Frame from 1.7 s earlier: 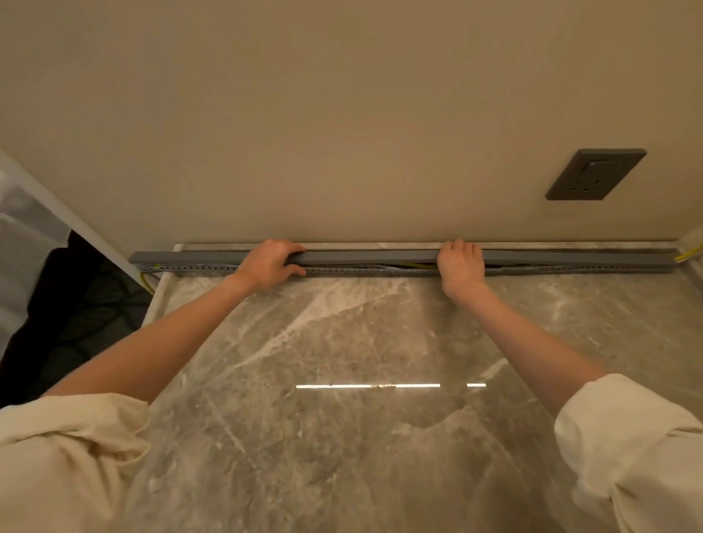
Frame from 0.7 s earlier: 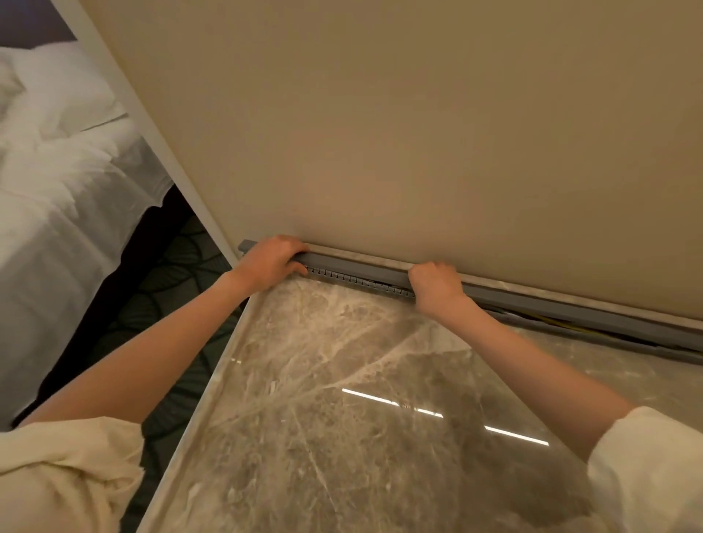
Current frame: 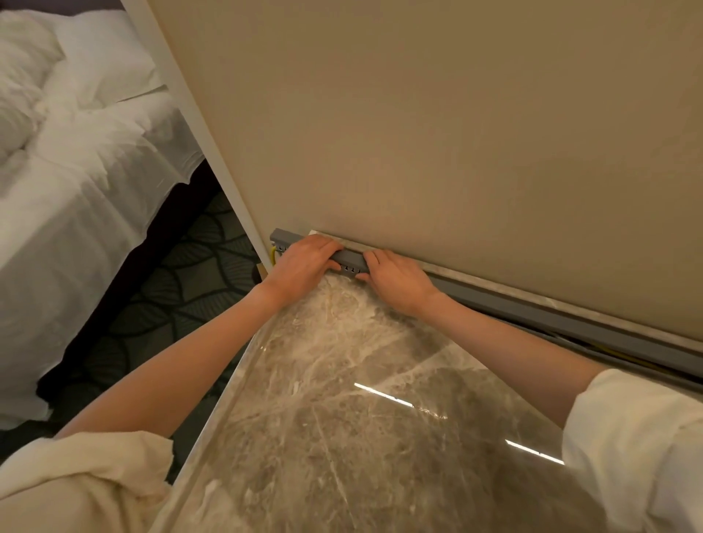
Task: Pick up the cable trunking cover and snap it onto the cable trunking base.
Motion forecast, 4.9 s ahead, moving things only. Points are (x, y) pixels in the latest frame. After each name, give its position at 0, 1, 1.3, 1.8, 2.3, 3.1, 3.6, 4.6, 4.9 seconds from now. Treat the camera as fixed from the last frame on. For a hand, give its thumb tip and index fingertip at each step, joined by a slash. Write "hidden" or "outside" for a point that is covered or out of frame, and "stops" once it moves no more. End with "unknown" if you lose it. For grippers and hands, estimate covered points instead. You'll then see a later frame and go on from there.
gray cable trunking cover: (505, 308) (495, 304) (491, 310) (492, 323) (507, 322) (516, 328) (552, 352) (557, 346) (573, 347)
gray slotted cable trunking base: (511, 326) (506, 324) (358, 280) (313, 275) (507, 339) (637, 385) (553, 338) (560, 332) (576, 334)
left hand: (340, 261)/(340, 247) (300, 265)/(305, 241) (302, 267)/(303, 244) (325, 232)/(303, 263) (329, 227)/(306, 255) (314, 235)/(308, 240) (388, 277)/(367, 272) (406, 298)/(406, 280) (508, 331)/(505, 313)
right hand: (358, 272)/(369, 260) (358, 251)/(371, 268) (343, 250)/(343, 273) (342, 258)/(340, 266) (341, 250)/(339, 262) (355, 275)/(386, 287) (431, 318)/(450, 302) (579, 360)/(588, 341) (596, 361)/(607, 350)

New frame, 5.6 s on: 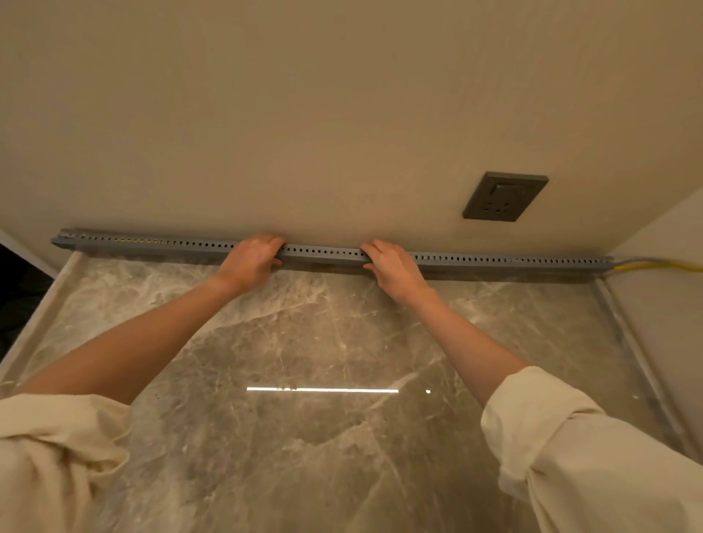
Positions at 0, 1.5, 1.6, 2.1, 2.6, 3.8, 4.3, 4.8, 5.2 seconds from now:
gray cable trunking cover: (332, 260) (330, 260) (331, 262) (340, 276) (342, 277) (353, 265) (353, 261) (354, 265) (333, 266)
gray slotted cable trunking base: (332, 252) (331, 250) (332, 252) (341, 264) (343, 266) (355, 255) (355, 252) (355, 254) (334, 255)
left hand: (277, 258)/(279, 244) (279, 270)/(271, 250) (285, 272)/(275, 249) (331, 280)/(321, 262) (465, 293)/(458, 268) (474, 270)/(464, 257) (473, 263)/(466, 250) (474, 273)/(470, 256) (407, 273)/(401, 253)
right hand: (366, 263)/(364, 248) (409, 264)/(418, 248) (408, 268)/(417, 251) (421, 280)/(432, 263) (587, 297)/(608, 301) (632, 248)/(621, 252) (629, 245)/(612, 251) (563, 253)/(559, 265) (566, 254)/(554, 264)

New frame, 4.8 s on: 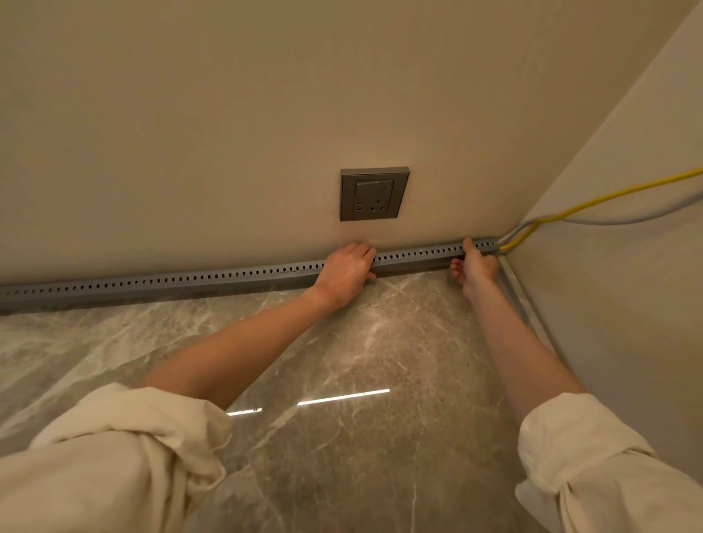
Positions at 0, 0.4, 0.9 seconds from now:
gray cable trunking cover: (242, 285) (214, 290) (188, 285)
gray slotted cable trunking base: (242, 273) (214, 278) (187, 270)
left hand: (372, 276)/(368, 258) (299, 286)/(291, 264) (260, 280)/(245, 268)

